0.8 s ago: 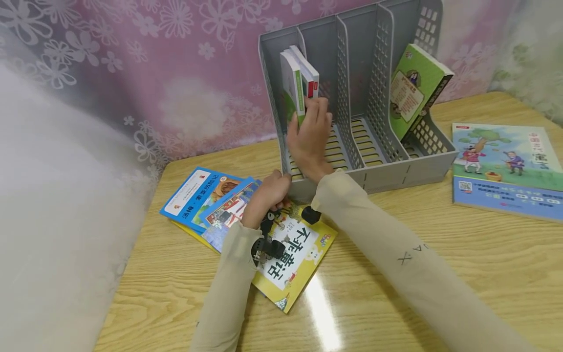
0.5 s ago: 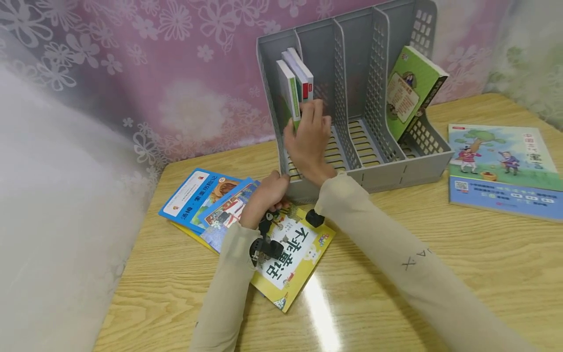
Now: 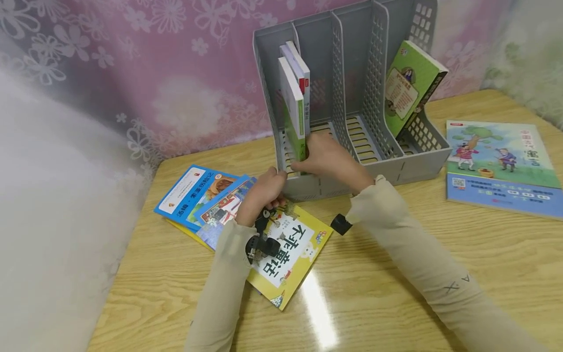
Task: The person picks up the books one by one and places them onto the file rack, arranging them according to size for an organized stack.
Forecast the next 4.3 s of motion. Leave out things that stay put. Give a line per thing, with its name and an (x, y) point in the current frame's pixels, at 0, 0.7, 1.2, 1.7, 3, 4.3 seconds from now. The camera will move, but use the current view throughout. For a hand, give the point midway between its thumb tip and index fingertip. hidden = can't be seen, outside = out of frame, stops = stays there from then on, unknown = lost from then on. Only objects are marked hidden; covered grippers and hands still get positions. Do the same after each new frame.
green and white book: (293, 110) (291, 102) (293, 94) (289, 100) (290, 107) (290, 109)
right hand: (303, 165) (298, 152) (298, 140) (304, 131) (308, 132) (459, 103)

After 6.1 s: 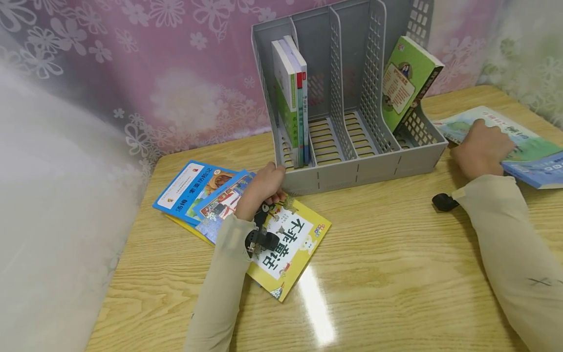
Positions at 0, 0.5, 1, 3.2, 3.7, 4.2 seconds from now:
pale green and blue picture book: (503, 147) (500, 146) (505, 140) hidden hidden (351, 86)
right hand: (470, 144) (472, 138) (479, 127) unknown

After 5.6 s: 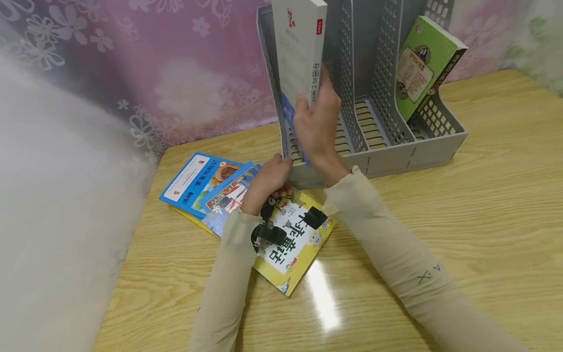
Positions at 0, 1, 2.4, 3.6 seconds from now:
pale green and blue picture book: (299, 73) (293, 88) (288, 88) (289, 92)
right hand: (312, 75) (315, 95) (302, 136) (437, 121)

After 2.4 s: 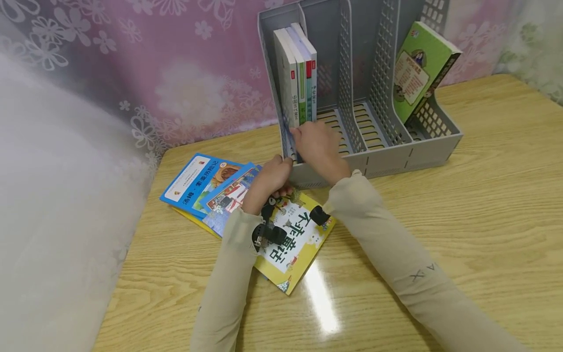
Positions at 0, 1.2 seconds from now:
right hand: (302, 137) (433, 122)

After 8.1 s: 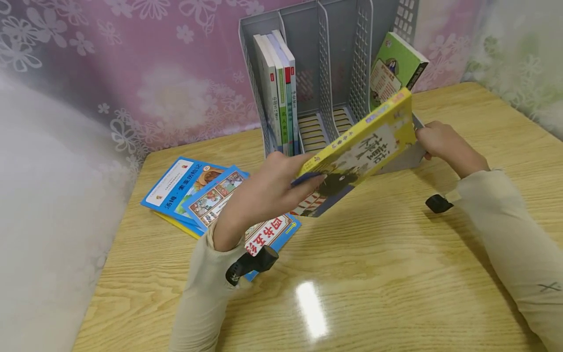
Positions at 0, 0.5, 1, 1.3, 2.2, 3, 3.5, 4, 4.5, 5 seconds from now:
yellow book with a black bear cover: (354, 159) (336, 101) (347, 71) (352, 63) (364, 73) (362, 74) (361, 74) (358, 84) stops
left hand: (334, 174) (327, 127) (344, 93) (353, 89) (370, 95) (366, 106) (366, 110) (361, 115) (282, 156) (217, 203)

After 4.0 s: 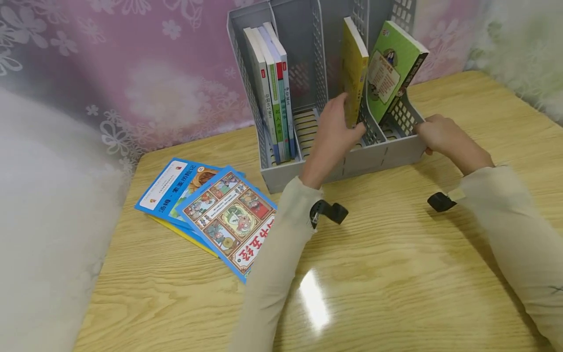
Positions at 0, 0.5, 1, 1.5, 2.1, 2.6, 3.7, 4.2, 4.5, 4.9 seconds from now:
blue book with red title and picture panels: (237, 219) (237, 219) (238, 220) (246, 218) (237, 206) (241, 217) (240, 162) (246, 129) (266, 110) (321, 87)
left hand: (358, 111) (276, 156) (211, 206) (221, 188) (205, 176) (225, 190) (216, 166) (226, 133) (241, 127) (310, 97)

